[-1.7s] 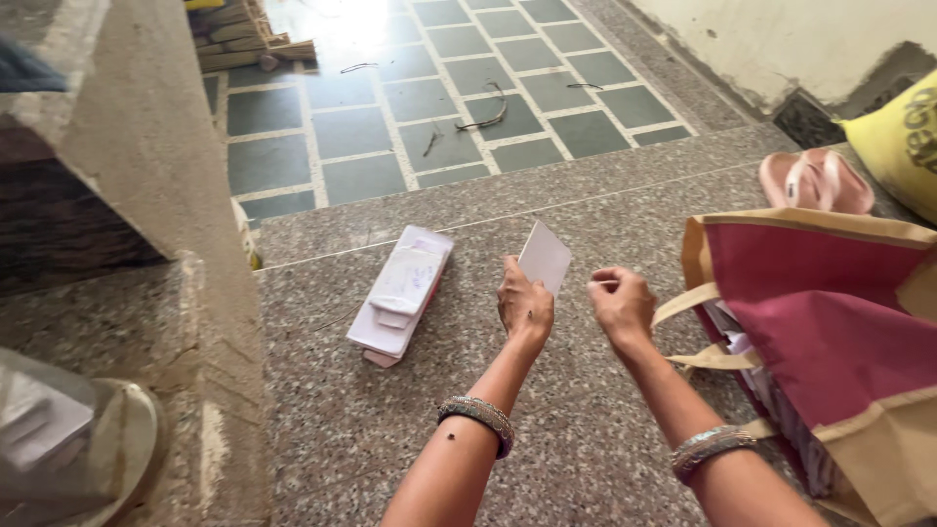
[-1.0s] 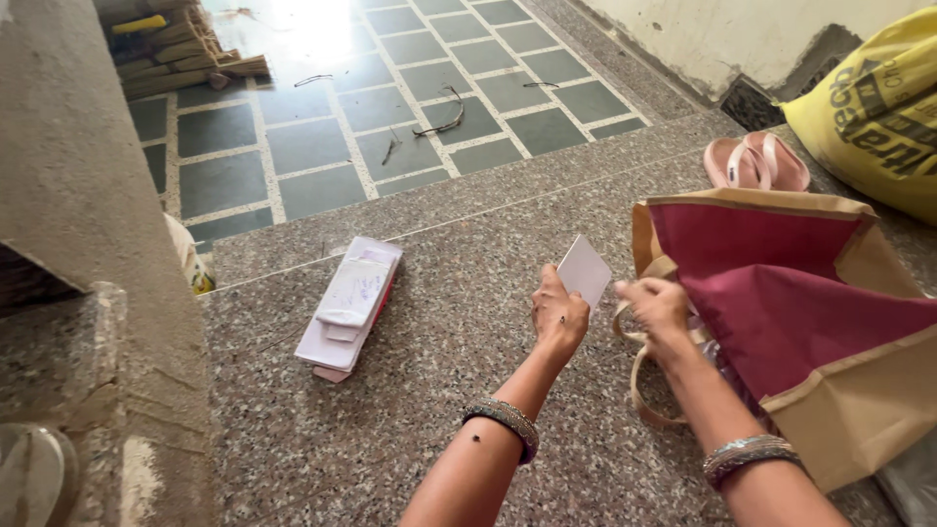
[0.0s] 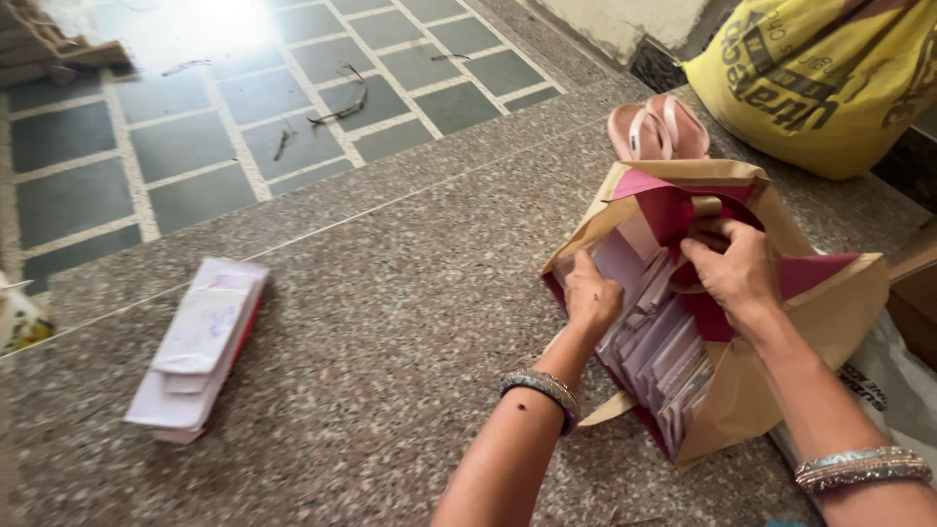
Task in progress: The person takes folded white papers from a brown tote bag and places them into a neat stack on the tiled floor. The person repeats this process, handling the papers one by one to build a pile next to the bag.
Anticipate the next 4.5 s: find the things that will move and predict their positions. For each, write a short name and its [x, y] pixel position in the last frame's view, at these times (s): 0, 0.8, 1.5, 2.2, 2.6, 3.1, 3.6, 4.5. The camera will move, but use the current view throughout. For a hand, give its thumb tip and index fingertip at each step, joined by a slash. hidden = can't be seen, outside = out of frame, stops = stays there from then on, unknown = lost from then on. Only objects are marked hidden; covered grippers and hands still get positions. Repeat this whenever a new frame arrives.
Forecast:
tan and maroon tote bag: [717, 300] [710, 288] [713, 310] [648, 354] stops
folded white paper with blue writing: [201, 329] [201, 329] [201, 329] [201, 329] [201, 329] [201, 329] [211, 327] [220, 289]
left hand: [609, 284]/[591, 262] [615, 277]/[575, 244] [596, 294]/[569, 267] [505, 321]/[475, 298] [383, 320]/[353, 302] [263, 356]/[220, 323] [248, 353]/[227, 332] [233, 300]/[246, 302]
right hand: [686, 242]/[692, 231] [679, 242]/[682, 230] [622, 278]/[639, 261] [531, 316]/[548, 297] [386, 332]/[402, 311] [284, 368]/[297, 340] [275, 376]/[286, 349] [305, 353]/[318, 324]

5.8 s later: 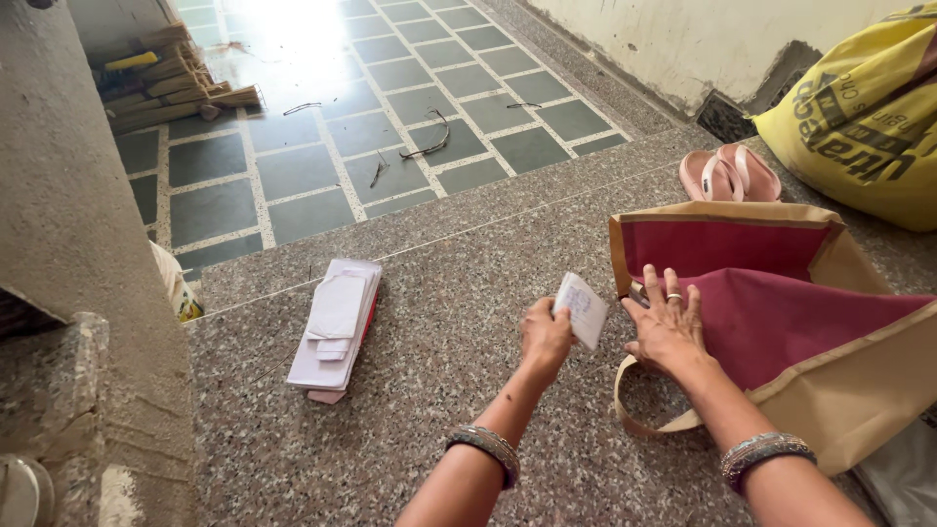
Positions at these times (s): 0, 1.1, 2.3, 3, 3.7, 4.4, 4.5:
tan and maroon tote bag: [761, 325] [763, 308] [758, 296] [761, 323] [721, 332] stops
folded white paper with blue writing: [581, 309] [674, 286] [669, 274] hidden hidden hidden hidden
left hand: [563, 308]/[562, 307] [663, 290]/[653, 284] [671, 309]/[641, 278] [626, 319]/[600, 294] [454, 317]/[433, 302] [355, 331]/[341, 322] [352, 328]/[345, 327]
right hand: [626, 350]/[625, 298] [708, 305]/[734, 245] [702, 291]/[731, 244] [668, 310]/[667, 285] [481, 323]/[472, 299] [406, 349]/[399, 325] [405, 350]/[402, 327]

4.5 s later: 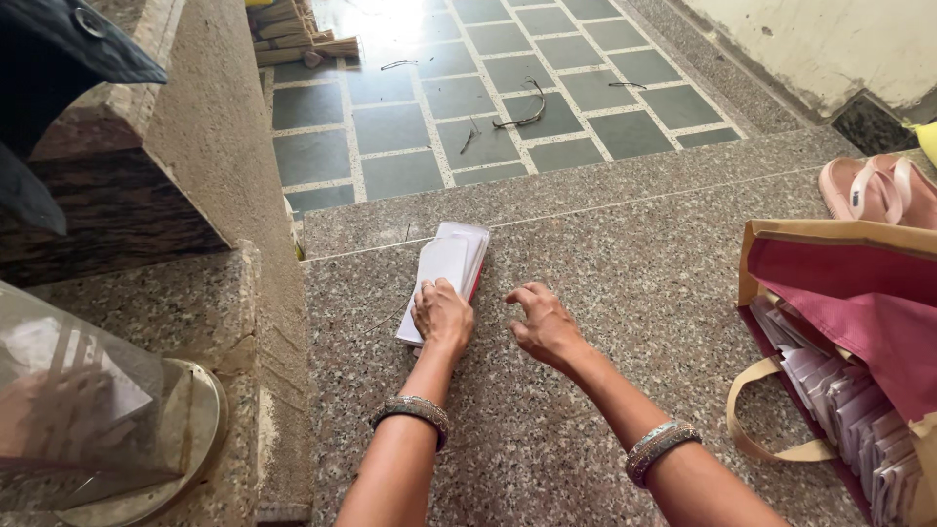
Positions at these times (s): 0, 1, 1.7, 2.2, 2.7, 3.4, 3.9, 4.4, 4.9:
tan and maroon tote bag: [857, 351] [857, 351] [922, 358] [933, 352] [928, 338] [923, 335] [931, 341] [935, 365] [890, 372]
small plain folded white paper: [442, 269] [604, 270] [709, 305] [767, 312] [805, 301] [800, 296] [798, 305] hidden hidden
left hand: [452, 294]/[444, 292] [579, 274]/[580, 284] [680, 298]/[678, 306] [737, 302]/[735, 311] [775, 289]/[771, 295] [777, 322]/[753, 299] [760, 323]/[743, 301] [709, 325]/[695, 311] [587, 298]/[574, 287]
right hand: [510, 324]/[507, 301] [667, 336]/[666, 301] [759, 374]/[776, 314] [815, 352]/[857, 281] [841, 343]/[895, 268] [838, 341]/[887, 268] [814, 347]/[840, 283] [771, 356]/[778, 303] [617, 332]/[618, 288]

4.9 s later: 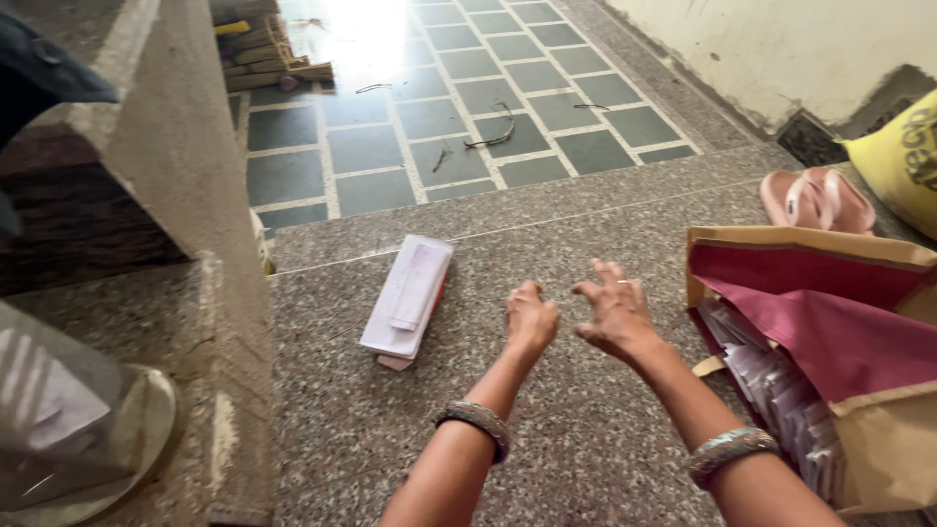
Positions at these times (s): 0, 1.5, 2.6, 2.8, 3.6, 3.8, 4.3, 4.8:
tan and maroon tote bag: [823, 359] [823, 359] [841, 346] [839, 341] [849, 326] [847, 321] [850, 328] [859, 337]
narrow folded white paper with pink marks: [417, 287] [443, 251] [646, 302] [667, 308] [751, 298] [749, 293] [745, 299] [729, 307]
left hand: [549, 302]/[538, 292] [424, 293]/[418, 279] [615, 324]/[618, 307] [637, 328]/[638, 312] [729, 307]/[729, 301] [724, 309]/[724, 303] [718, 322]/[713, 309] [697, 324]/[695, 311]
right hand: [576, 333]/[575, 291] [518, 347]/[517, 309] [733, 361]/[750, 307] [758, 344]/[789, 283] [798, 326]/[840, 270] [795, 325]/[838, 267] [774, 331]/[814, 269] [741, 348]/[758, 290]

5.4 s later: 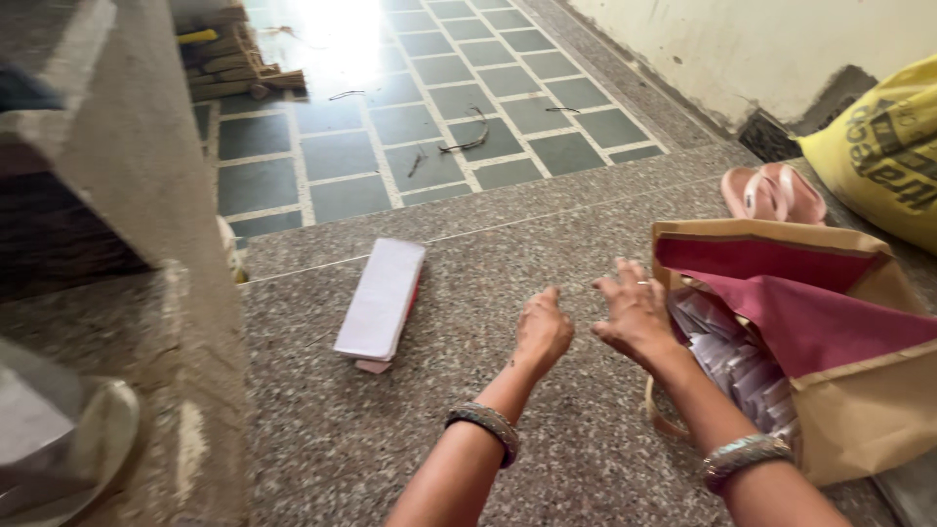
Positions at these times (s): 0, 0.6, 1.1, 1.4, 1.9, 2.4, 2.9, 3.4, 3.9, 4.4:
tan and maroon tote bag: [798, 344] [798, 344] [798, 344] [798, 344] [798, 344] [798, 344] [798, 344] [801, 333] [810, 322] [811, 309]
long smooth folded white paper: [381, 299] [381, 299] [397, 287] [397, 290] [413, 266] [482, 262] [572, 288] [626, 311] [689, 316] [721, 297]
left hand: [558, 312]/[556, 296] [435, 317]/[420, 301] [398, 330]/[367, 312] [389, 337]/[364, 316] [409, 303]/[392, 281] [460, 300]/[453, 270] [538, 320]/[537, 285] [593, 340]/[592, 306] [648, 337]/[651, 308] [700, 305]/[690, 281]
right hand: [593, 329]/[597, 282] [452, 353]/[455, 309] [420, 367]/[421, 317] [414, 373]/[420, 315] [405, 361]/[429, 305] [498, 314]/[507, 282] [628, 317]/[621, 285] [707, 346]/[713, 316] [773, 322]/[806, 270] [768, 313]/[804, 265]

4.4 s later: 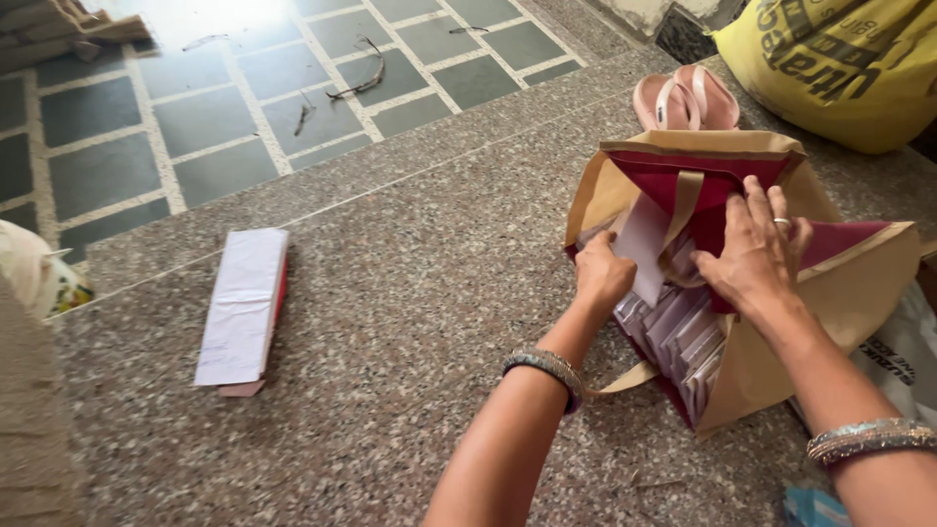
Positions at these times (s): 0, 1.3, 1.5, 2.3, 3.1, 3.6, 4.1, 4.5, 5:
tan and maroon tote bag: [735, 266] [738, 282] [739, 303] [560, 387] [560, 387] [560, 387] [560, 387] [560, 387] [691, 376]
long smooth folded white paper: [644, 249] [616, 258] [616, 258] hidden hidden hidden hidden hidden hidden
long creased folded white paper: [242, 305] [242, 305] [242, 305] [242, 305] [256, 300] [249, 305] [258, 287] [335, 270] [473, 279]
left hand: [622, 260]/[611, 231] [582, 264]/[572, 233] [560, 269]/[550, 236] [410, 267]/[394, 232] [290, 344]/[256, 325] [281, 351]/[241, 335] [278, 320]/[249, 293] [334, 303]/[322, 269] [449, 311]/[446, 269]
right hand: [696, 260]/[732, 200] [651, 277]/[663, 231] [636, 283]/[644, 247] [416, 282]/[416, 257] [307, 367]/[304, 316] [287, 386]/[300, 342] [289, 372]/[309, 314] [397, 318]/[399, 274] [582, 297]/[574, 253]

